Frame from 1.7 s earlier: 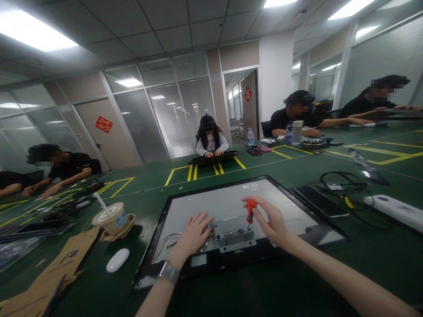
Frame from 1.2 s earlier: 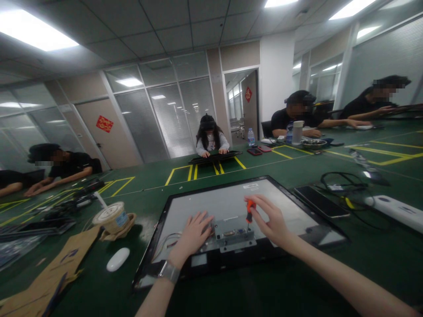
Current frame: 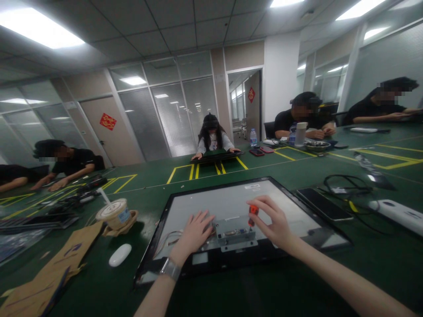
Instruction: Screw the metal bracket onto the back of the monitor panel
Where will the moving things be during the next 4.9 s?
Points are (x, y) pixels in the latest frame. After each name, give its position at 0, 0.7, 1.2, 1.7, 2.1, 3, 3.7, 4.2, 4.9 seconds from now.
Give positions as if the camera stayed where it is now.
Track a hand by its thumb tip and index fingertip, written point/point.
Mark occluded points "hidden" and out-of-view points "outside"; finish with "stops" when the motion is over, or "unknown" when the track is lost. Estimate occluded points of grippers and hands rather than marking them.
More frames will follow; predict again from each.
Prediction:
right hand: (254, 212)/(247, 204) (255, 212)/(248, 202) (257, 201)/(249, 196) (257, 202)/(248, 198) (259, 200)/(250, 196) (260, 207)/(248, 198) (257, 208)/(250, 201) (256, 205)/(248, 198) (254, 209)/(249, 196)

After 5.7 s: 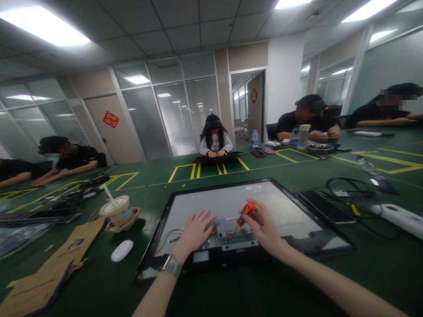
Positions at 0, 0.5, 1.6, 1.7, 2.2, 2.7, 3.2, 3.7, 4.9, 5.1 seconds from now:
orange and black screwdriver: (243, 219) (239, 219) (240, 221) (240, 221) (239, 222) (238, 222) (233, 222) (234, 217) stops
right hand: (246, 215)/(246, 203) (243, 216)/(243, 204) (243, 218)/(242, 204) (243, 217)/(242, 204) (242, 221)/(241, 207) (243, 223)/(240, 208) (232, 221)/(227, 210) (233, 204)/(228, 201) (243, 204)/(234, 200) (242, 205)/(235, 203)

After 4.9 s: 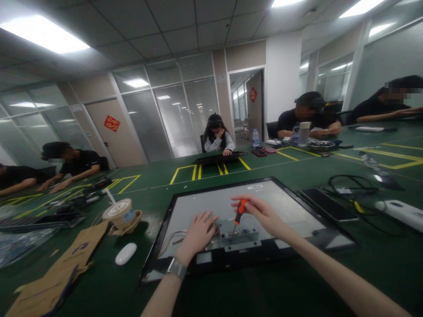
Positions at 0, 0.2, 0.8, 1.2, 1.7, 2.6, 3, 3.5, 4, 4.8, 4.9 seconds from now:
right hand: (244, 204)/(235, 200) (243, 205)/(237, 203) (243, 209)/(237, 201) (241, 213)/(236, 204) (246, 210)/(236, 205) (242, 218)/(236, 213) (244, 223)/(233, 210) (240, 221)/(233, 210) (244, 214)/(235, 204) (241, 217)/(236, 204) (242, 217)/(236, 205)

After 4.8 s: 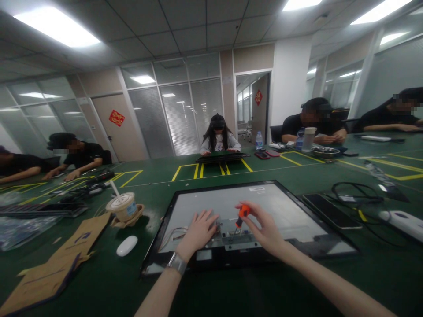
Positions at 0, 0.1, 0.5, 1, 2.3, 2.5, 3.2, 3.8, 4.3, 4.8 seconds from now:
right hand: (244, 217)/(240, 204) (244, 217)/(239, 205) (244, 219)/(236, 204) (241, 218)/(237, 209) (249, 217)/(238, 206) (243, 220)/(238, 216) (247, 213)/(240, 212) (247, 213)/(239, 210) stops

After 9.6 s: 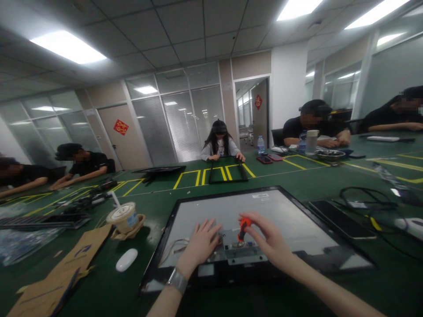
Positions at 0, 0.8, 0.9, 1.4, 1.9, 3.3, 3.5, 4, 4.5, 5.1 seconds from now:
right hand: (247, 227)/(239, 218) (247, 226)/(240, 220) (247, 226)/(240, 220) (246, 228)/(241, 223) (248, 226)/(241, 222) (247, 226)/(242, 218) (247, 226)/(242, 220) (242, 222)/(236, 216) (238, 220)/(231, 214) (243, 222)/(237, 218)

